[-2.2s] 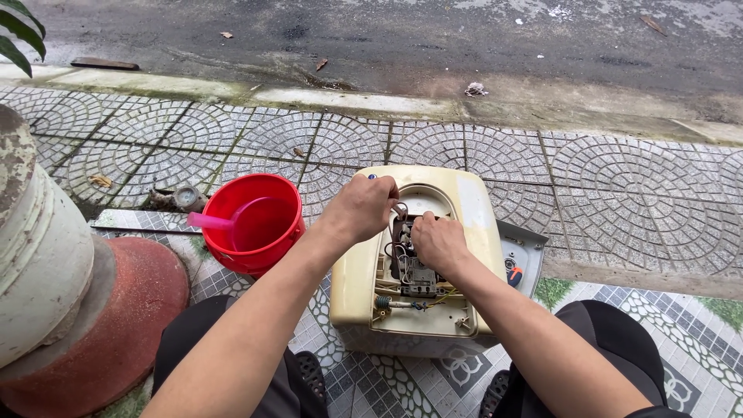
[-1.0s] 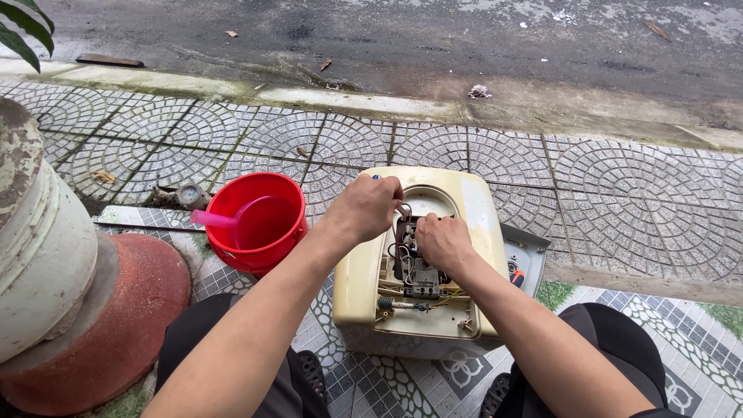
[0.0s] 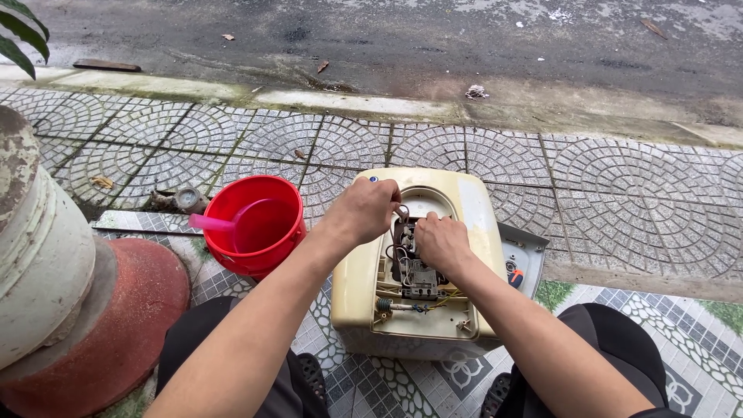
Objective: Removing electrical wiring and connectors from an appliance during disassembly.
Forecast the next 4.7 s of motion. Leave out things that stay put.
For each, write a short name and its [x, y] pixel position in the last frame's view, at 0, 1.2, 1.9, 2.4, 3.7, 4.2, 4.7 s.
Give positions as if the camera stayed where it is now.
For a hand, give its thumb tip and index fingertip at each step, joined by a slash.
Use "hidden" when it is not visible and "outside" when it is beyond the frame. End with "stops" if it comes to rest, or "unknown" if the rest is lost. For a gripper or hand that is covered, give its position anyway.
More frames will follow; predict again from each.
thin electrical wires with connectors: [402, 211] [401, 211] [401, 211] [421, 217] [414, 213] [405, 207] [404, 210]
left hand: [399, 206]/[393, 207] [396, 205]/[393, 207] [398, 207]/[395, 207] [411, 225]/[411, 225] [416, 198]/[408, 203] [403, 199]/[397, 203] [406, 201]/[399, 205]
right hand: [423, 236]/[429, 233] [427, 235]/[417, 225] [427, 237]/[418, 225] [437, 227]/[429, 217] [429, 238]/[427, 239] stops

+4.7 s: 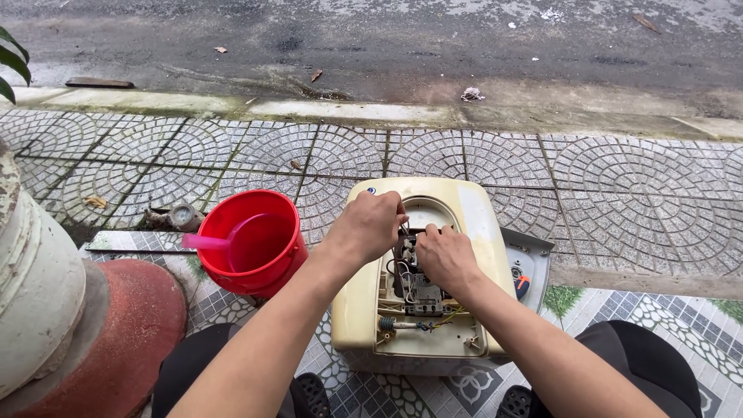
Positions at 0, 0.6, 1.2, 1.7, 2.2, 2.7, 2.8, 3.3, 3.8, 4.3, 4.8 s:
thin electrical wires with connectors: [404, 225] [429, 232] [431, 238] [434, 232] [431, 234] [431, 236] [432, 237] [425, 229] [401, 225] stops
left hand: [405, 216]/[398, 220] [421, 234]/[418, 234] [423, 236]/[425, 241] [431, 232]/[427, 234] [425, 233]/[422, 234] [426, 238]/[421, 234] [432, 238]/[424, 235] [425, 218]/[416, 219] [391, 220]/[382, 218] stops
right hand: [428, 253]/[430, 248] [442, 245]/[445, 234] [451, 246]/[453, 235] [446, 248]/[447, 237] [446, 248]/[446, 241] [447, 252]/[449, 246] [446, 252]/[449, 247] [433, 255]/[432, 247] [424, 249]/[428, 251] [426, 249]/[430, 250] [424, 251]/[430, 256]

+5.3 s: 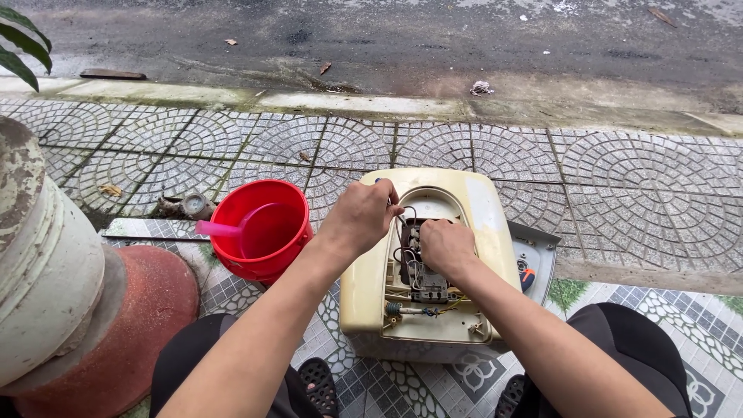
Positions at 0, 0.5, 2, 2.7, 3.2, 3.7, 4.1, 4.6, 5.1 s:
thin electrical wires with connectors: [409, 212] [408, 212] [434, 224] [426, 222] [434, 228] [443, 228] [432, 228] [436, 227] [436, 218]
left hand: [397, 209]/[389, 206] [402, 210]/[392, 208] [438, 226]/[427, 223] [425, 220]/[420, 218] [430, 226]/[429, 224] [439, 226]/[431, 227] [426, 228]/[425, 229] [428, 231]/[425, 231] [437, 213]/[428, 215]
right hand: [430, 235]/[436, 242] [431, 238]/[435, 242] [458, 240]/[467, 239] [447, 241]/[456, 238] [454, 244]/[463, 241] stops

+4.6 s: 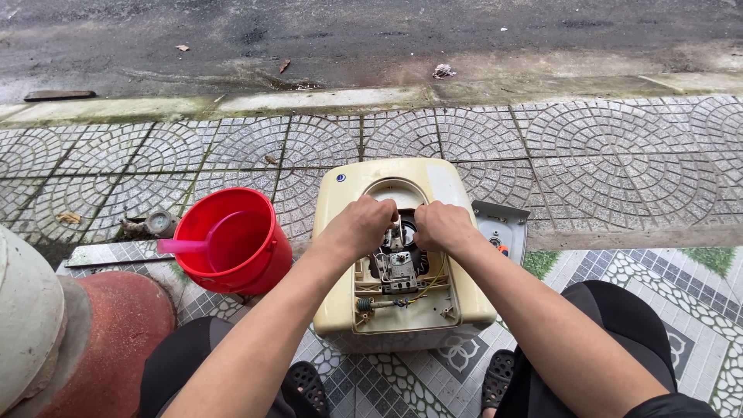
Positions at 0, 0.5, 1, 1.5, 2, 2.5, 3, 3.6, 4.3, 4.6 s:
thin electrical wires with connectors: [396, 218] [393, 209] [372, 206] [365, 205] [368, 205] [372, 204] [395, 214] [403, 214] [378, 212] [365, 208]
left hand: [388, 223]/[386, 223] [393, 204]/[385, 207] [367, 199]/[363, 200] [363, 199]/[359, 200] [363, 199]/[358, 199] [371, 199]/[368, 200] [381, 216]/[381, 217] [393, 215]/[390, 220] [372, 209]/[367, 210] [360, 209]/[355, 210]
right hand: [421, 232]/[429, 226] [417, 233]/[425, 226] [397, 225]/[397, 222] [400, 227]/[400, 228] [400, 227]/[401, 231] [416, 238]/[408, 238] [421, 227]/[421, 220] [430, 230]/[438, 229] [400, 230]/[403, 231] [400, 229]/[402, 232]

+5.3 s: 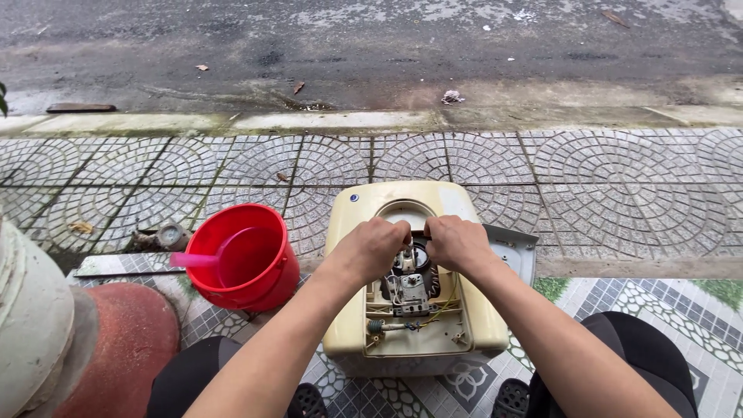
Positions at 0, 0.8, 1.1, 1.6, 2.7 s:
thin electrical wires with connectors: [411, 238] [419, 238] [408, 226] [385, 227] [414, 237]
left hand: [397, 244]/[394, 244] [417, 240]/[405, 240] [406, 224]/[399, 225] [382, 231]/[377, 231] [386, 241]/[397, 244]
right hand: [430, 241]/[433, 238] [445, 247]/[449, 253] [428, 254]/[432, 252] [415, 252]/[413, 254] [440, 243]/[438, 240]

